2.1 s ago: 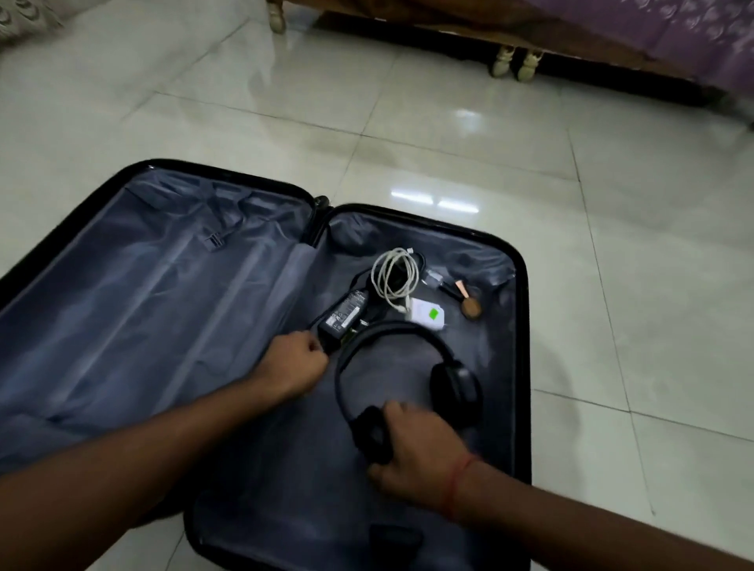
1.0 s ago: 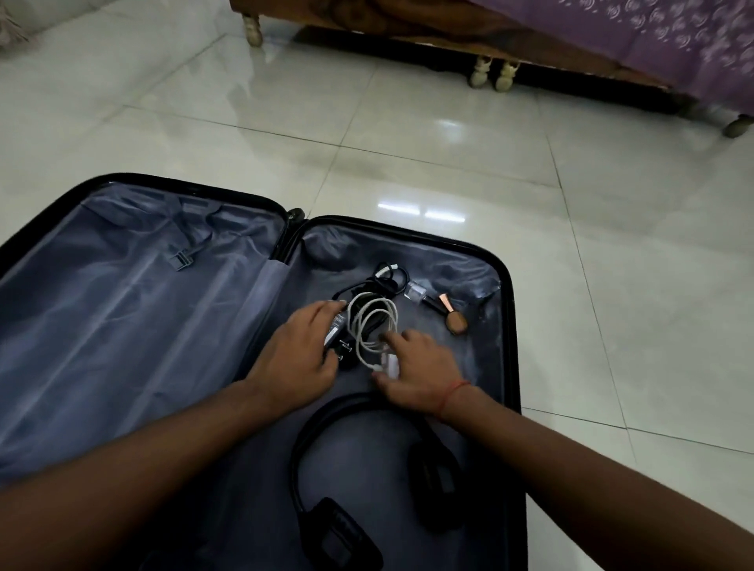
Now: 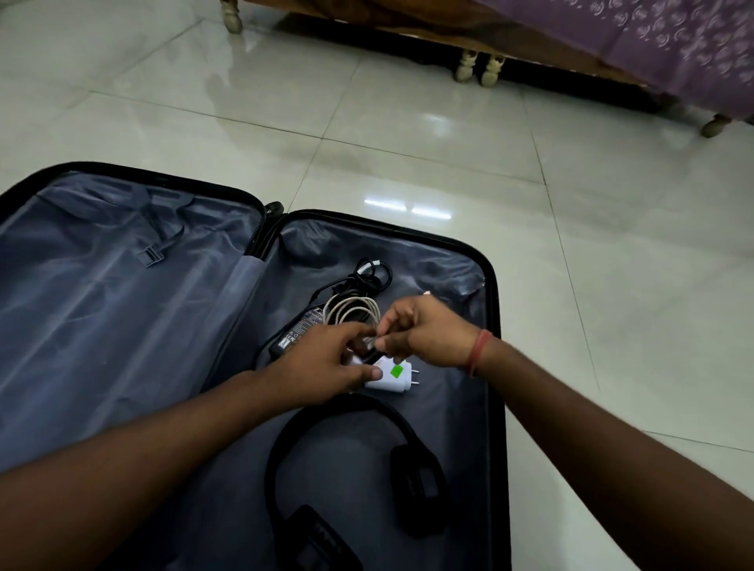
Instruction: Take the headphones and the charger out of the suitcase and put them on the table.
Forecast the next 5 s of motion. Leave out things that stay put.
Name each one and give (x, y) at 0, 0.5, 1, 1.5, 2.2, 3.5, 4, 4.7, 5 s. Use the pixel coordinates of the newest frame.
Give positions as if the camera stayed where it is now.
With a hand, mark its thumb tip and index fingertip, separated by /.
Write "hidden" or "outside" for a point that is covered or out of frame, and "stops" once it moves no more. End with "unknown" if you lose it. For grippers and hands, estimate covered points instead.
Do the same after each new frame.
white charger with coiled cable: (384, 367) (384, 367) (384, 367) (345, 318) (429, 391) (427, 375) stops
black laptop power adapter with cord: (316, 318) (316, 318) (316, 318) (316, 318) (316, 318) (412, 241) (316, 333) (327, 330) (327, 330)
copper nail polish with rose-gold cap: (430, 306) (429, 303) (315, 326) (267, 342) (280, 339) (241, 336) (219, 361) (241, 462) (255, 519)
silver nail polish with black cap: (369, 346) (304, 363) (294, 357) (250, 370) (265, 340) (222, 359) (198, 363) (176, 447) (222, 530)
left hand: (380, 372)/(377, 338) (315, 353)/(314, 354) (332, 321)/(333, 337) (281, 334)/(289, 357) (293, 332)/(296, 352) (258, 333)/(259, 354) (238, 344)/(236, 366) (275, 403)/(267, 471) (282, 511)/(266, 569)
right hand: (380, 346)/(381, 339) (425, 313)/(434, 305) (327, 360)/(329, 340) (309, 350)/(372, 314) (409, 339)/(457, 316) (410, 283)/(405, 243) (328, 339)/(310, 310) (402, 496)/(395, 527) outside

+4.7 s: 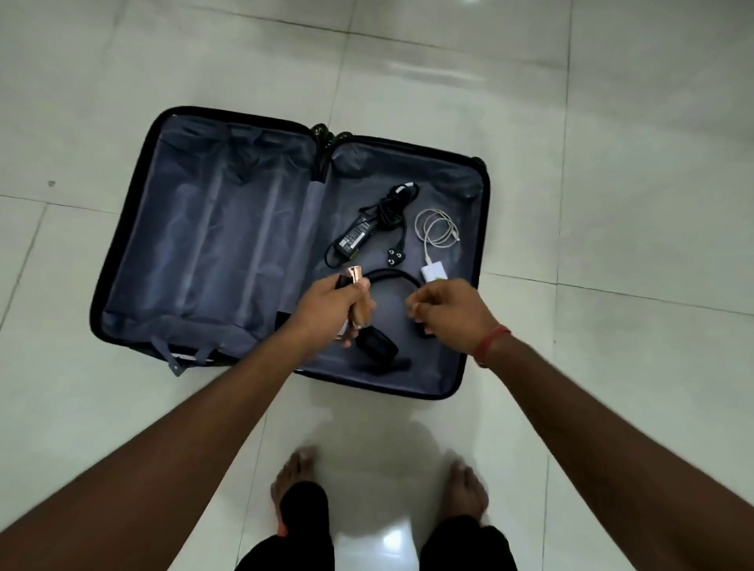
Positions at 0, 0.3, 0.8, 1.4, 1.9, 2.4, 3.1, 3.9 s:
copper nail polish with rose-gold cap: (359, 297) (354, 321) (349, 334) hidden hidden hidden hidden hidden
silver nail polish with black cap: (343, 292) (344, 323) (339, 335) hidden hidden hidden hidden hidden
left hand: (366, 279)/(366, 300) (364, 319)/(361, 337) (356, 328)/(358, 343) unknown
right hand: (412, 308)/(410, 317) (421, 356)/(420, 360) (418, 361)/(415, 356) unknown

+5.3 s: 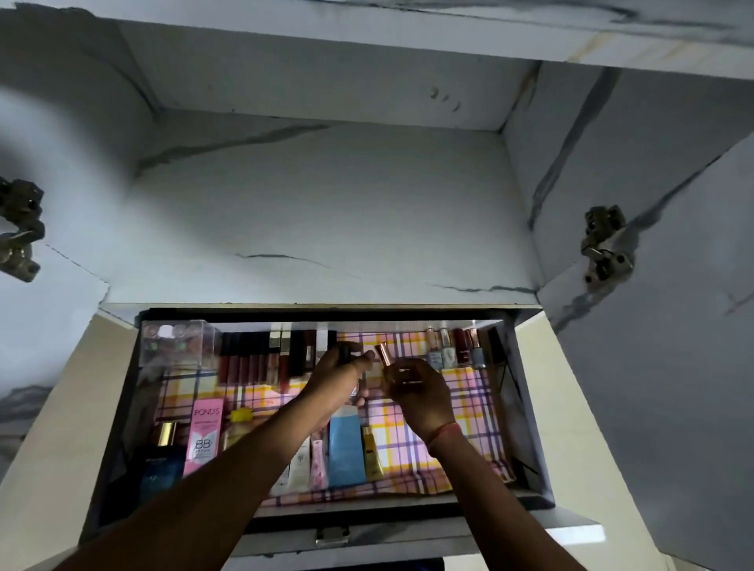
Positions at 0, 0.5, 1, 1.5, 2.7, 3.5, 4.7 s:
copper nail polish with rose-gold cap: (388, 365) (408, 350) (413, 342) stops
silver nail polish with black cap: (348, 365) (351, 376) (363, 369) (366, 365) (396, 348) (396, 361) (396, 361)
left hand: (371, 357)/(370, 354) (366, 384)/(360, 353) (366, 369)/(361, 358) (370, 364)/(364, 355) (364, 387)/(370, 357) (325, 350)/(316, 353) unknown
right hand: (388, 380)/(389, 371) (406, 379)/(421, 370) (413, 385)/(415, 362) (401, 373)/(397, 346) (404, 382)/(396, 359) (361, 309)/(368, 321) unknown

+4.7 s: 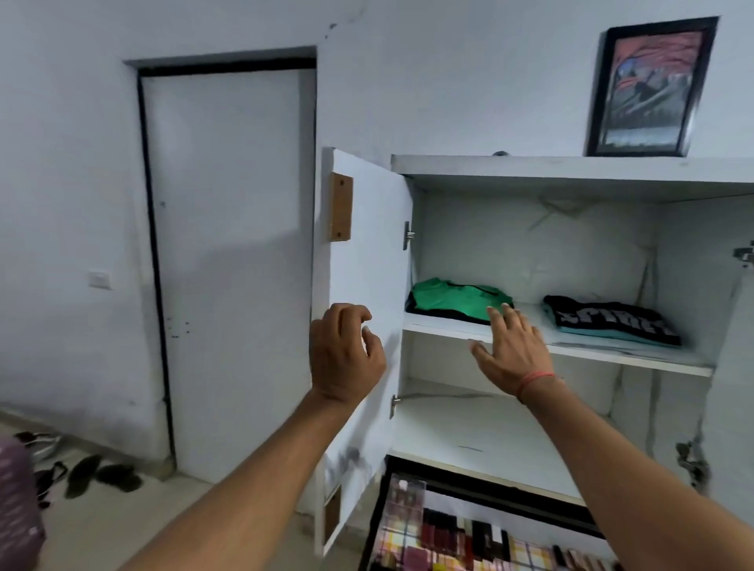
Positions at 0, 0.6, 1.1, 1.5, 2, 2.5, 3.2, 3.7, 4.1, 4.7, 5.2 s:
white marble-patterned cabinet door: (365, 330) (359, 340) (426, 353) (462, 329) (459, 318) (446, 306) stops
white marble-patterned cabinet door: (733, 412) (733, 412) (733, 412) (733, 412) (733, 412) (733, 412) (733, 412) (733, 412) outside (695, 353) (647, 334)
left hand: (360, 332)/(363, 317) (315, 309)/(325, 326) (426, 341)/(433, 314) (507, 336)/(510, 317) (535, 326)/(532, 308) (536, 303)/(529, 312) (613, 336)/(596, 338) outside outside (633, 411)/(645, 347) (526, 353)/(531, 297)
right hand: (472, 339)/(493, 306) (482, 348)/(504, 314) (539, 362)/(559, 325) (564, 377)/(576, 330) (554, 382)/(566, 336) (560, 385)/(562, 339) (722, 399)/(725, 418) outside outside (705, 380)/(692, 350) (589, 350)/(588, 320)

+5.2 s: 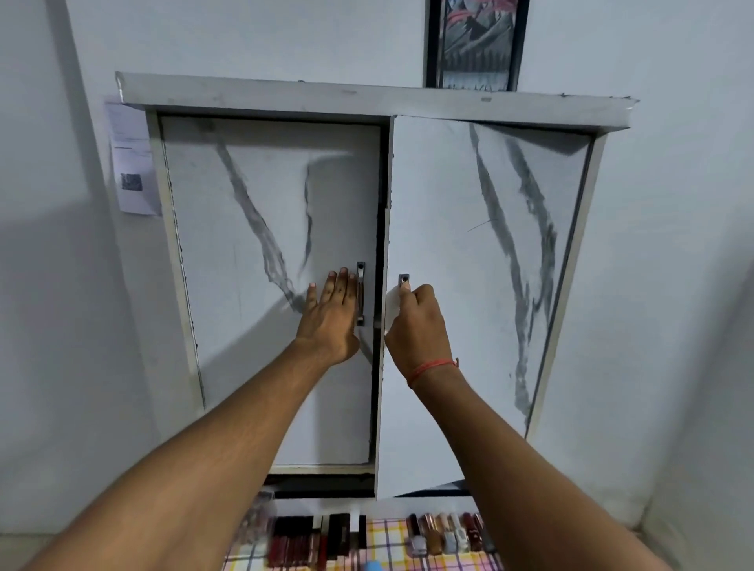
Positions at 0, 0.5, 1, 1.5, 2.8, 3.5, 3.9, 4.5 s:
white marble-patterned cabinet door: (477, 294) (486, 292) (464, 344) stops
white drawer with plaid lining: (371, 542) (371, 542) (371, 542) (371, 542) (363, 531) (367, 495) (371, 479) (374, 476)
left hand: (349, 337)/(349, 270) (348, 341)/(346, 278) (349, 338)/(350, 312) outside (295, 539)/(297, 523) (306, 480)/(312, 474) (310, 461)/(312, 459) (298, 501)/(301, 507)
right hand: (408, 327)/(408, 292) (400, 310)/(397, 281) (401, 322)/(394, 296) outside (452, 568)/(450, 560) (436, 493)/(438, 483) (425, 476)/(427, 466) (345, 473)/(342, 479)

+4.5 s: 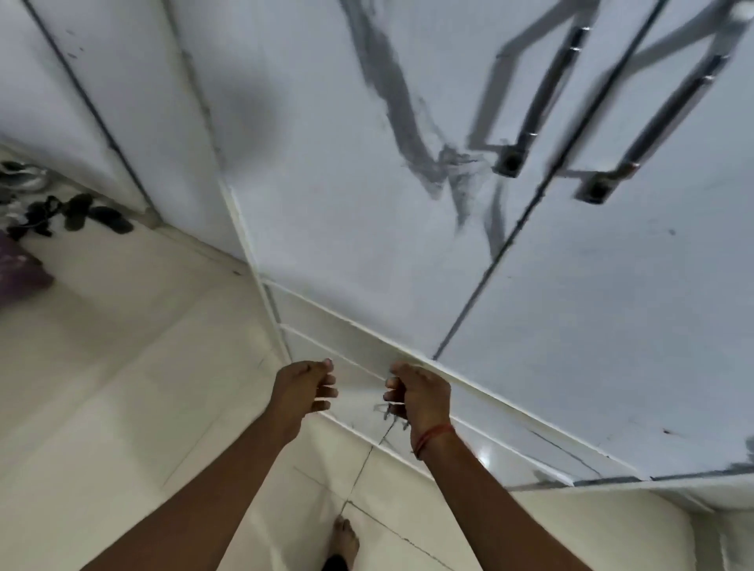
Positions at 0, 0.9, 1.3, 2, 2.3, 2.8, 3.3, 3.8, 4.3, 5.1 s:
right hand: (396, 365)/(388, 371) outside outside outside outside outside outside outside outside unknown

